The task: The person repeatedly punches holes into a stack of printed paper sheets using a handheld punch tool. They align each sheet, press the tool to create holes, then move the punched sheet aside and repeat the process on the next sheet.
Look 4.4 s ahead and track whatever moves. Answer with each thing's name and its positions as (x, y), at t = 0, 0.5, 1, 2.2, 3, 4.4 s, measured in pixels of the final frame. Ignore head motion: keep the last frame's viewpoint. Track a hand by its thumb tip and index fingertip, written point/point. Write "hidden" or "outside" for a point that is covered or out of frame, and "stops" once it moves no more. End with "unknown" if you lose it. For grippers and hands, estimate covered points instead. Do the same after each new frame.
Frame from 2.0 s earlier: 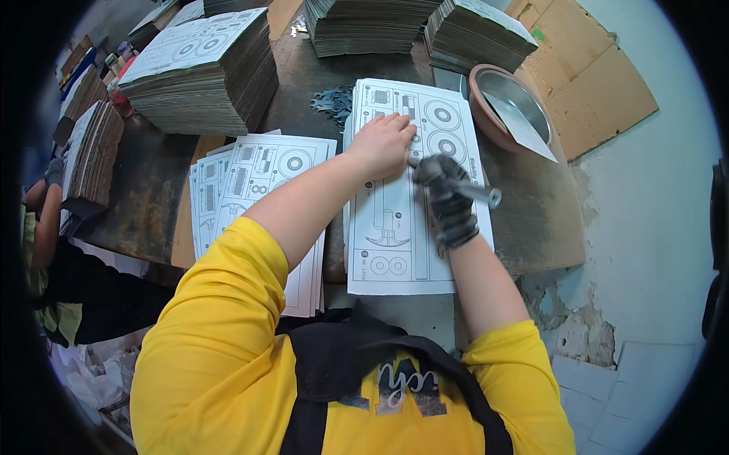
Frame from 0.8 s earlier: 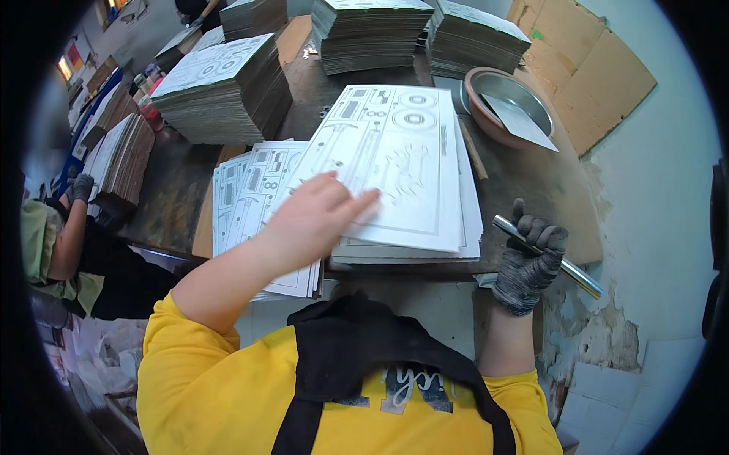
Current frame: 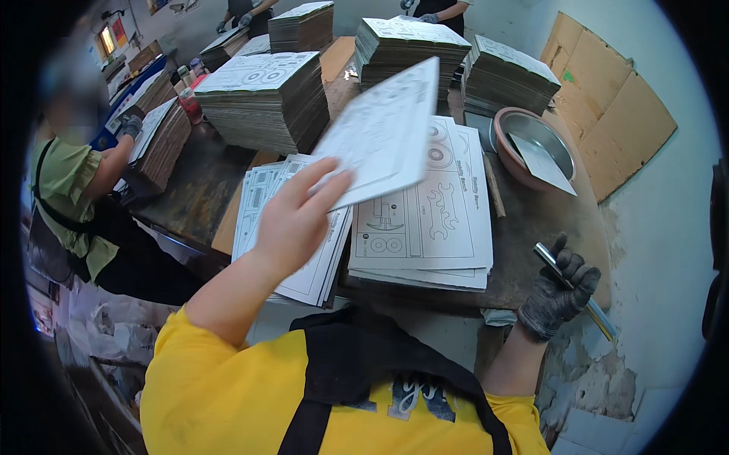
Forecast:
metal rod punch tool: (575, 291) (516, 219) (445, 166) (529, 288) (502, 214) (491, 285)
printed paper sheet: (374, 139) (286, 222) (286, 222) (286, 222) hidden hidden
printed paper sheet: (419, 199) (419, 199) (419, 199) (406, 193) (289, 207) (289, 207)
left hand: (326, 208)/(349, 180) (313, 246)/(320, 221) (407, 159)/(410, 144) (399, 285)/(427, 257) (300, 250)/(314, 234) (413, 202)/(426, 184)
right hand: (594, 269)/(573, 286) (517, 197)/(505, 217) (423, 147)/(424, 163) (535, 262)/(518, 286) (495, 189)/(489, 209) (490, 259)/(476, 280)

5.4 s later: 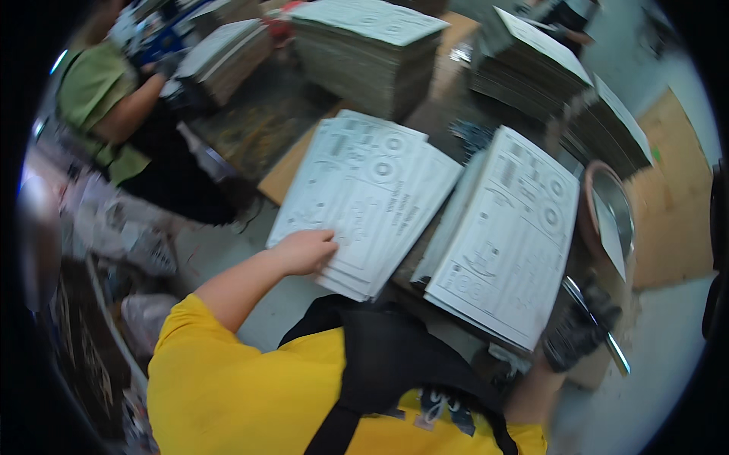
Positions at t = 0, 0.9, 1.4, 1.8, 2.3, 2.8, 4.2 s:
metal rod punch tool: (596, 324) (541, 268) (526, 362) (579, 385) (588, 350) (564, 243) (571, 394)
printed paper sheet: (347, 196) (357, 176) (357, 176) (357, 176) hidden hidden hidden
printed paper sheet: (510, 233) (510, 233) (510, 233) (513, 236) (384, 183) stops
left hand: (322, 257)/(342, 244) (524, 200)/(535, 189) (521, 205)/(534, 195) (471, 318)/(502, 313) (334, 245)/(353, 234) (522, 199)/(538, 186) (466, 314)/(501, 312)
right hand: (616, 305)/(597, 319) (517, 240)/(517, 238) (524, 335)/(510, 344) (601, 370)/(578, 376) (607, 330)/(585, 341) (563, 217)/(553, 228) (590, 383)/(567, 385)

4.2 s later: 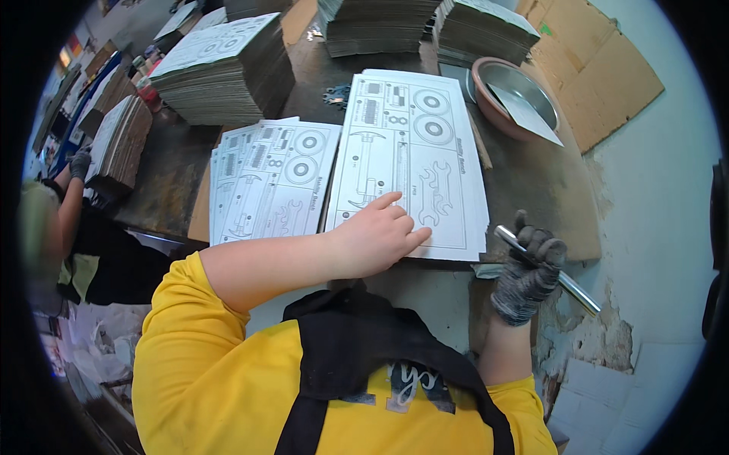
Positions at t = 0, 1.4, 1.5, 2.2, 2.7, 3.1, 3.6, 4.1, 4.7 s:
metal rod punch tool: (548, 270) (445, 172) (442, 206) (535, 279) (540, 242) (472, 142) (447, 153) (439, 300) (556, 265)
printed paper sheet: (404, 162) (285, 180) (285, 180) (285, 180) hidden hidden hidden hidden hidden
printed paper sheet: hidden (400, 153) (400, 153) (415, 163) (288, 149) (267, 177) stops
left hand: (393, 246)/(425, 227) (405, 124)/(411, 110) (405, 123)/(411, 110) (401, 249)/(433, 224) (251, 226)/(264, 203) (330, 174)/(346, 150) (399, 134)/(410, 114) (396, 125)/(405, 113) (392, 229)/(422, 202)
right hand: (560, 248)/(540, 263) (408, 163)/(405, 163) (405, 179)/(401, 176) (538, 254)/(522, 271) (547, 212)/(531, 236) (452, 116)/(449, 136) (413, 135)/(408, 136) (394, 266)/(407, 276) (568, 239)/(549, 257)

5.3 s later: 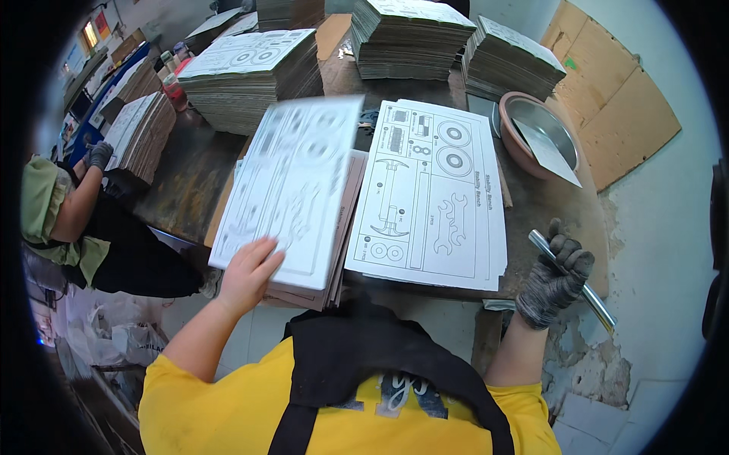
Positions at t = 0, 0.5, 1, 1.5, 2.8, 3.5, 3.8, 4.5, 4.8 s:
metal rod punch tool: (573, 281) (488, 171) (481, 170) (469, 313) (532, 232) (473, 199) (445, 336) (557, 299) (582, 279)
printed paper sheet: (427, 191) (427, 191) (427, 191) (427, 191) (286, 217) (283, 204) stops
left hand: (266, 269)/(280, 255) (407, 207)/(423, 189) (431, 162)/(436, 142) (430, 155)/(435, 143) (275, 270)/(291, 252) (429, 163)/(439, 149) (432, 161)/(441, 149) (418, 274)/(448, 258) (428, 256)/(444, 226)
right hand: (587, 251)/(569, 272) (475, 147)/(468, 162) (460, 150)/(457, 160) (436, 288)/(435, 285) (531, 207)/(518, 226) (438, 176)/(436, 179) (409, 302)/(422, 305) (566, 271)/(549, 289) (597, 249)/(577, 268)

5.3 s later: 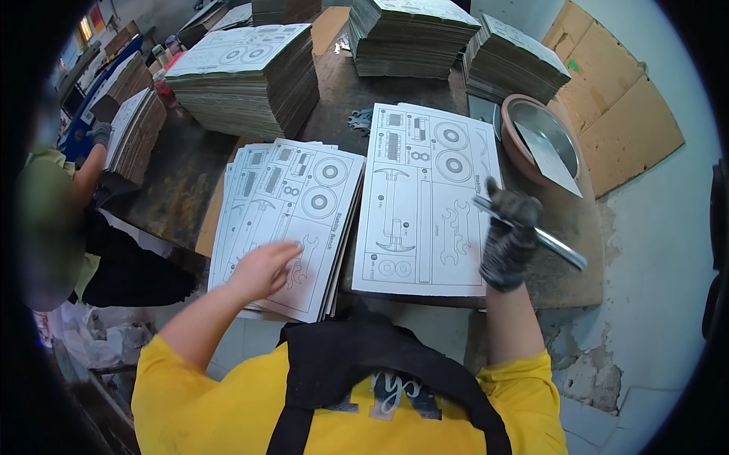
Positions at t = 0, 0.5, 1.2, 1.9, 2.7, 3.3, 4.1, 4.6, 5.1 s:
metal rod punch tool: (531, 233) (467, 188) (491, 310) (560, 287) (488, 193) (493, 324) (578, 299) (559, 276) (491, 190)
printed paper sheet: (421, 196) (421, 196) (421, 196) (324, 189) (278, 212) (278, 212) (278, 212) hidden hidden
printed paper sheet: hidden hidden hidden (439, 204) (439, 204) (439, 204) (438, 204) (287, 223) (294, 206)
left hand: (284, 271)/(298, 250) (414, 167)/(422, 148) (412, 170)/(419, 158) (292, 273)/(309, 256) (432, 179)/(441, 162) (434, 183)/(441, 169) (435, 281)/(454, 249) (274, 291)/(292, 276) (431, 194)/(435, 181)
right hand: (528, 202)/(511, 219) (434, 165)/(439, 180) (488, 280)/(467, 301) (567, 262)/(552, 277) (466, 169)/(465, 184) (485, 295)/(473, 314) (593, 275)/(576, 291) (567, 252)/(552, 268) (479, 165)/(473, 179)

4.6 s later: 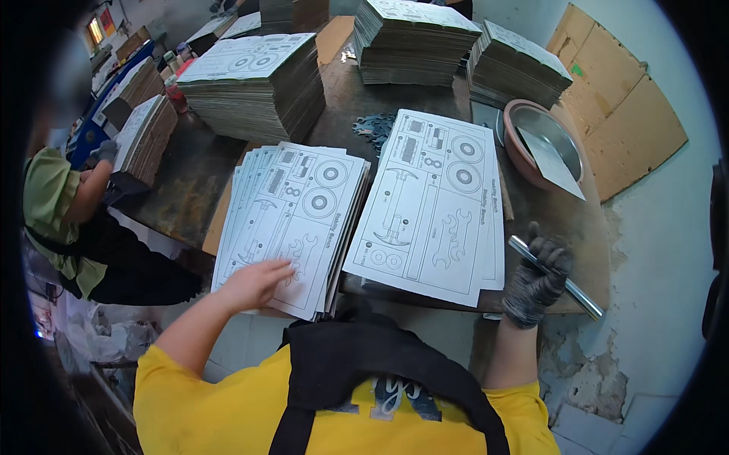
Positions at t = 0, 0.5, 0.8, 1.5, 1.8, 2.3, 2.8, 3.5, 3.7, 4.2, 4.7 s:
metal rod punch tool: (556, 276) (490, 192) (489, 189) (486, 315) (542, 315) (556, 292) (495, 187) (463, 334) (494, 314) (561, 312) (528, 243)
printed paper sheet: (294, 222) (301, 206) (301, 206) (301, 206) (301, 206) hidden hidden hidden hidden hidden hidden
printed paper sheet: (427, 202) (427, 202) (427, 202) (427, 202) (449, 204) (321, 189) (294, 206) (294, 206) (294, 206) (294, 206) hidden
printed paper sheet: hidden hidden hidden hidden hidden (444, 203) (444, 203) (444, 203) (444, 203) (432, 190) (293, 218)
left hand: (278, 286)/(295, 272) (433, 197)/(438, 184) (442, 178)/(447, 161) (437, 174)/(443, 162) (434, 289)/(464, 269) (283, 262)/(301, 246) (427, 186)/(439, 166) (437, 174)/(443, 158) (442, 193)/(447, 175) (409, 250)/(432, 230) (299, 267)/(316, 250)
right hand: (564, 252)/(549, 269) (478, 167)/(472, 182) (470, 166)/(465, 178) (462, 280)/(459, 296) (547, 291)/(531, 307) (562, 266)/(547, 285) (479, 166)/(474, 179) (437, 296)/(441, 303) (481, 284)/(471, 300) (571, 285)/(552, 300) (523, 215)/(513, 228)

